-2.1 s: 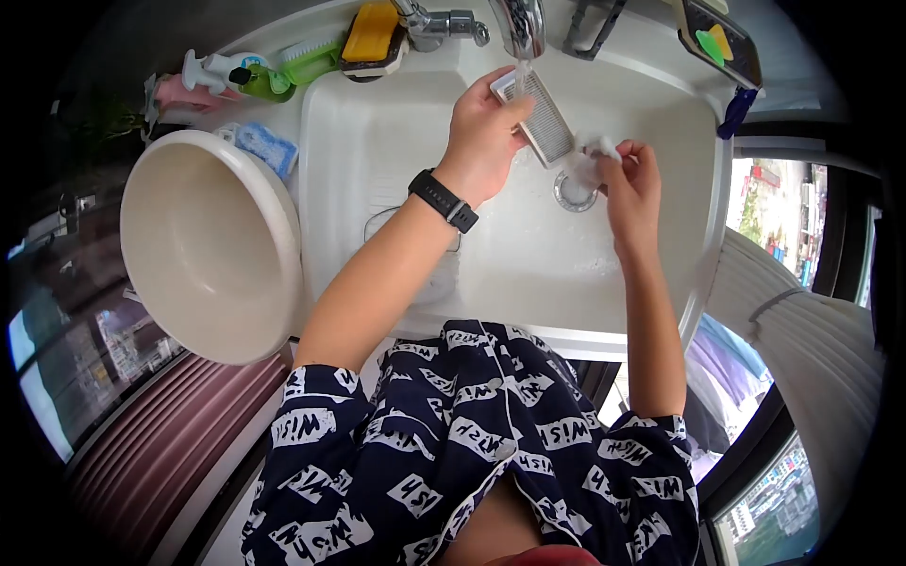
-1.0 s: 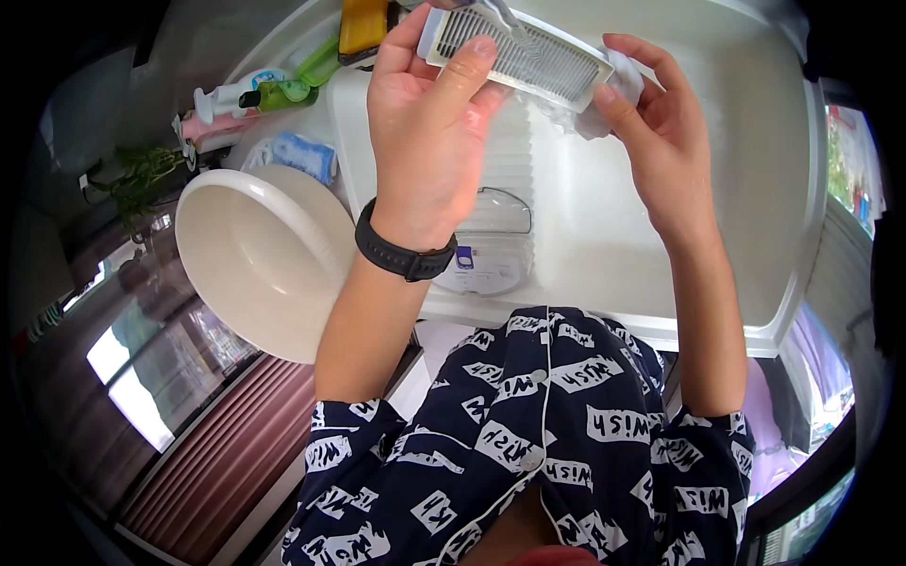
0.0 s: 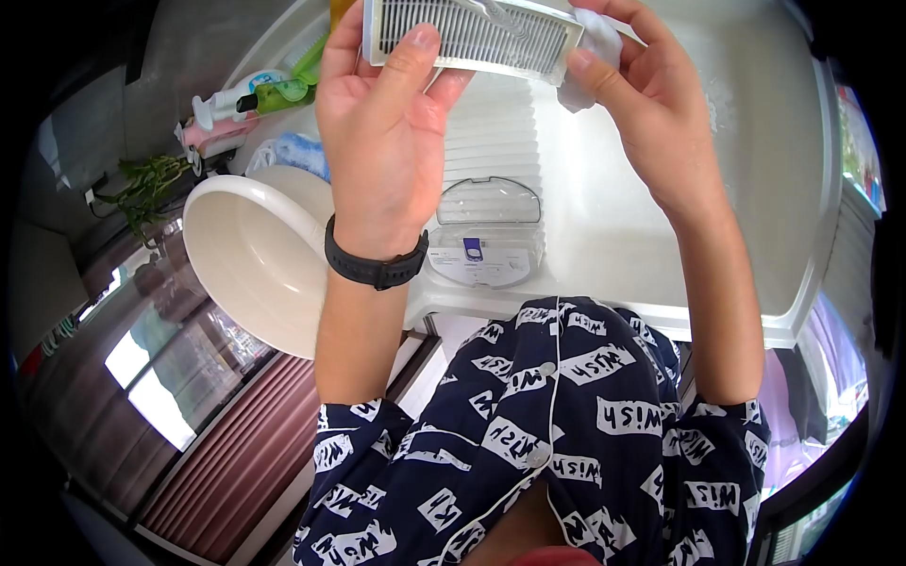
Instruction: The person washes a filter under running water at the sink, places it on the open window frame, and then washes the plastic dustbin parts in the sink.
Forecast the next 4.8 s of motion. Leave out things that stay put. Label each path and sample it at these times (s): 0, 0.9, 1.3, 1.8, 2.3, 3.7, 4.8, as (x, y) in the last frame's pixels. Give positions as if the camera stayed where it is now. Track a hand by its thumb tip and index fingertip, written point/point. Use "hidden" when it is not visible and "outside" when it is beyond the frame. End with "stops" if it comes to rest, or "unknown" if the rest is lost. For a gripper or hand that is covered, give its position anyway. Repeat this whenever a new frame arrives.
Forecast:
rectangular pleated filter: (473, 37) (625, 59) (649, 123) (607, 196) (561, 224) (470, 154) (623, 30)
crumpled white wipe: (590, 57) (700, 104) (711, 89) (695, 174) (639, 219) stops
left hand: (421, 33)/outside (597, 62)/(592, 23) (631, 164)/(604, 82) (593, 241)/(568, 184) (564, 267)/(529, 230) (471, 192)/(437, 152) (600, 59)/(583, 4)
right hand: (571, 60)/(572, 5) (682, 100)/(682, 71) (712, 135)/(713, 123) (708, 229)/(712, 192) (523, 57)/(530, 68) (705, 71)/(674, 53) (783, 218)/(775, 198)

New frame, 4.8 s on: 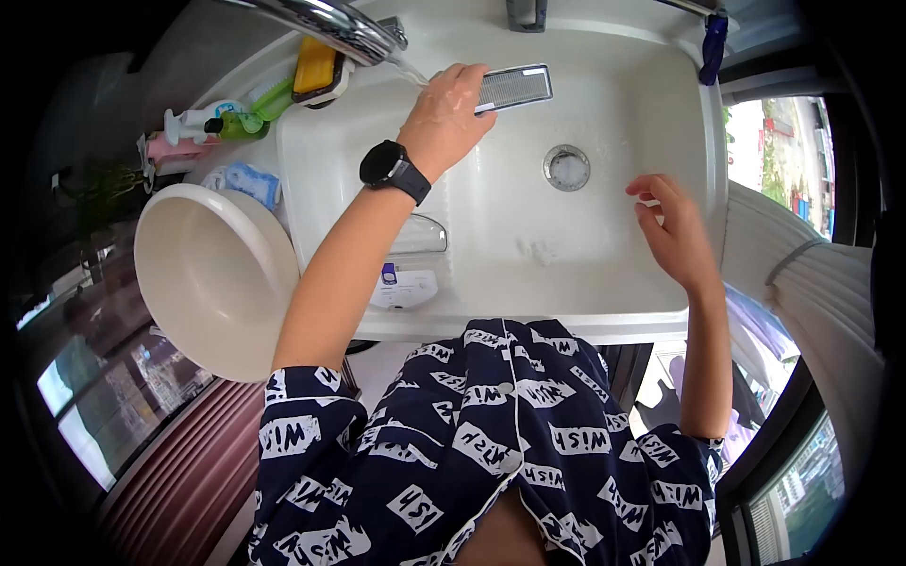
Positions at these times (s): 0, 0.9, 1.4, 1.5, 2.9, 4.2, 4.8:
rectangular pleated filter: (510, 88) (416, 102) (474, 121) (445, 122) (503, 105) (622, 206) (796, 350)
left hand: (490, 110)/(483, 70) (425, 141)/(393, 112) (455, 79)/(454, 65) (428, 91)/(418, 65) (387, 89)/(422, 49) (490, 279)/(511, 268) (494, 264)/(511, 254)
right hand: (642, 206)/(634, 193) (422, 89)/(442, 54) (481, 101)/(488, 64) (439, 97)/(448, 61) (485, 115)/(515, 73) (609, 227)/(627, 205) (766, 358)/(831, 333)

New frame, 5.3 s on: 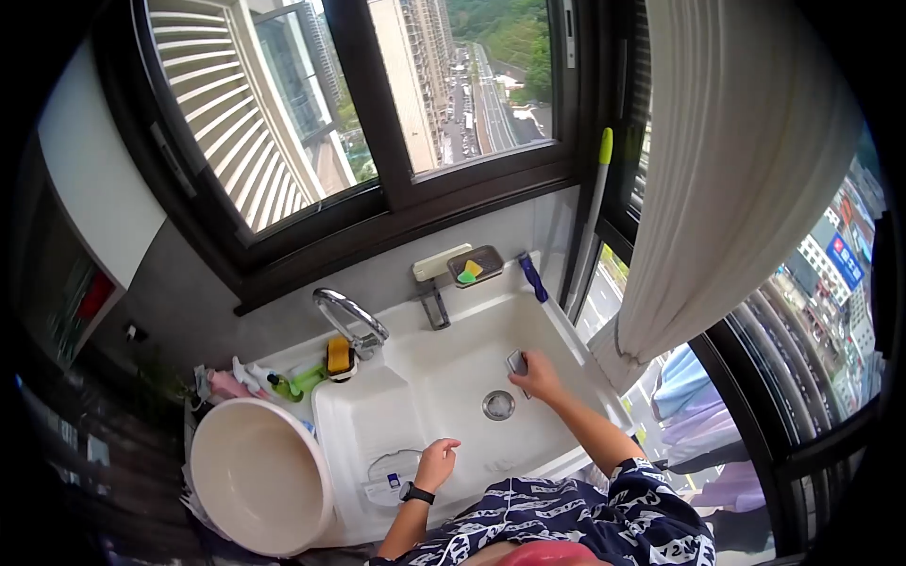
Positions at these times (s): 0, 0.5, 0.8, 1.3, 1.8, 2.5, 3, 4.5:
rectangular pleated filter: (520, 369) (529, 420) (532, 293) (521, 417) (537, 429) (538, 424) (531, 354) outside
left hand: (450, 450)/(458, 442) (438, 445)/(447, 438) (437, 443)/(445, 436) (436, 448)/(440, 440) (464, 464)/(463, 461) (477, 454)/(481, 448) (477, 438)/(473, 447) (667, 564)/(677, 558)
right hand: (511, 376)/(521, 357) (514, 391)/(523, 377) (524, 293)/(537, 249) (517, 430)/(518, 412) (537, 436)/(538, 426) (539, 432)/(537, 420) (526, 362)/(533, 341) unknown

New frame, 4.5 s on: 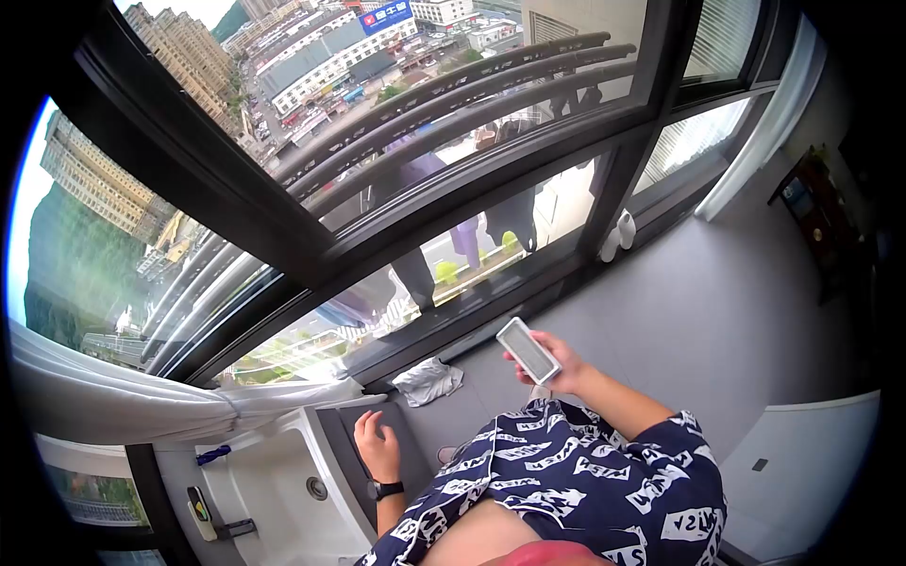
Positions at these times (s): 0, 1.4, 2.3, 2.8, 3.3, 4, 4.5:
rectangular pleated filter: (528, 350) (709, 123) (703, 125) (656, 112) (618, 89) stops
dark-framed sliding window panel: (439, 92) (626, 4) (610, 16) (516, 34) (411, 90) (397, 140) (397, 140)
left hand: (382, 429)/(379, 416) (682, 27)/(686, 5) (651, 16)/outside (563, 19)/outside (451, 51)/(425, 24) (480, 160)/(453, 145) (529, 158)/(521, 147)
right hand: (532, 331)/(507, 343) (711, 116)/(698, 112) (703, 116)/(691, 116) (660, 104)/(642, 103) (621, 98)/(615, 78) (621, 94)/(621, 78) (617, 95)/(612, 78)

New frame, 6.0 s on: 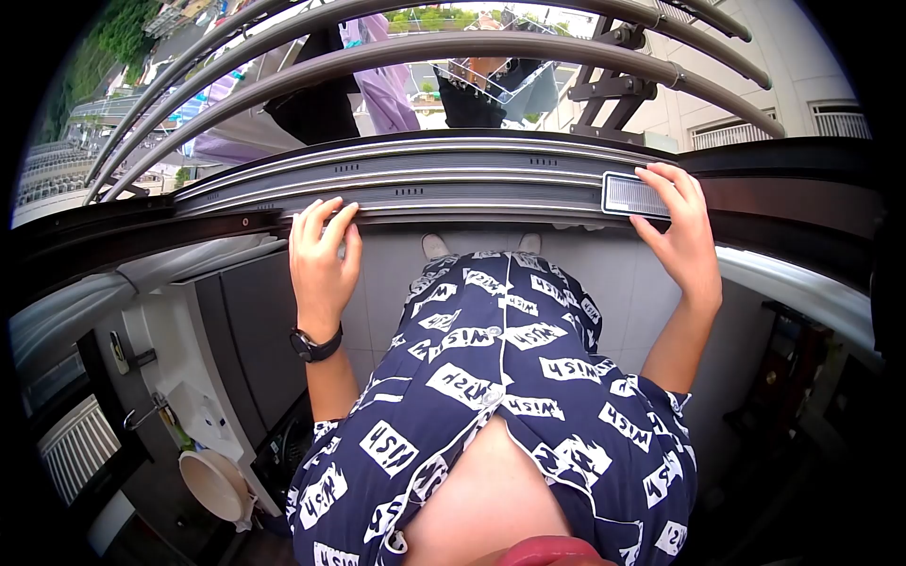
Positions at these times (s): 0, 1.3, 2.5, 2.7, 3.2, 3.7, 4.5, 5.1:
rectangular pleated filter: (638, 195) (670, 189) (668, 180) (662, 176) (482, 181) (237, 357) (135, 378) (154, 347)
left hand: (352, 228)/(352, 208) (356, 221)/(359, 200) (365, 228)/(370, 207) (367, 223)/(370, 199) (333, 352)/(318, 336) (288, 491)/(278, 488) (222, 469)/(217, 467) (181, 442)/(178, 439)
right hand: (645, 217)/(646, 172) (653, 188)/(703, 167) (653, 181)/(700, 151) (648, 180)/(700, 142) (483, 202)/(512, 108) (231, 367)/(230, 331) (134, 384)/(129, 366) (157, 352)/(150, 342)

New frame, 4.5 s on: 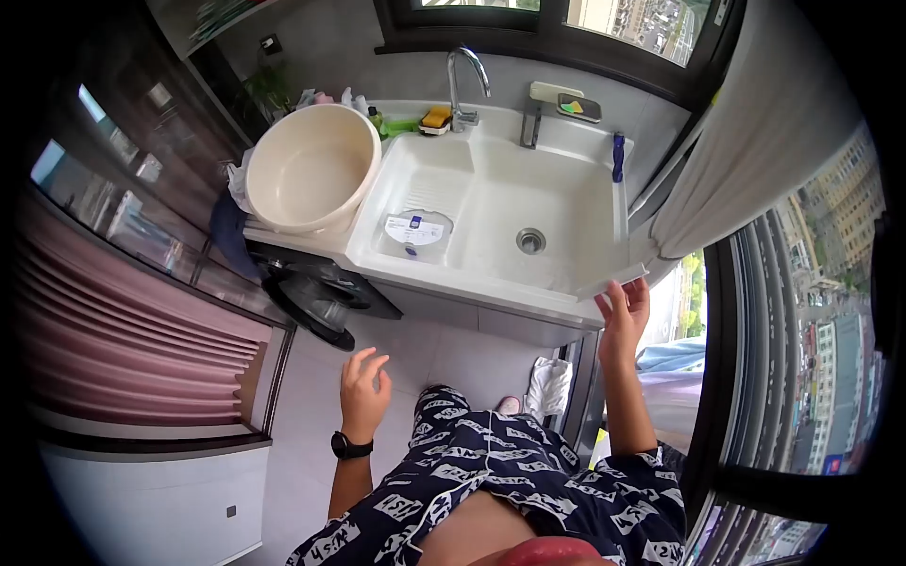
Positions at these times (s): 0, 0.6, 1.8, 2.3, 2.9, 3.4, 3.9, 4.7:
rectangular pleated filter: (613, 280) (557, 188) (578, 147) (580, 146) (580, 146) (527, 136) (498, 127) (499, 127)
left hand: (382, 374)/(385, 359) (419, 207)/(426, 199) (426, 215)/(429, 208) (428, 213)/(431, 207) (430, 212)/(433, 206) (427, 216)/(430, 210) (409, 225)/(412, 219) (410, 228)/(413, 222)
right hand: (613, 284)/(630, 270) (549, 189)/(566, 184) (566, 146)/(585, 146) (572, 146)/(590, 143) (568, 148)/(587, 145) (516, 140)/(533, 136) (487, 131)/(505, 124) (495, 129)/(510, 125)

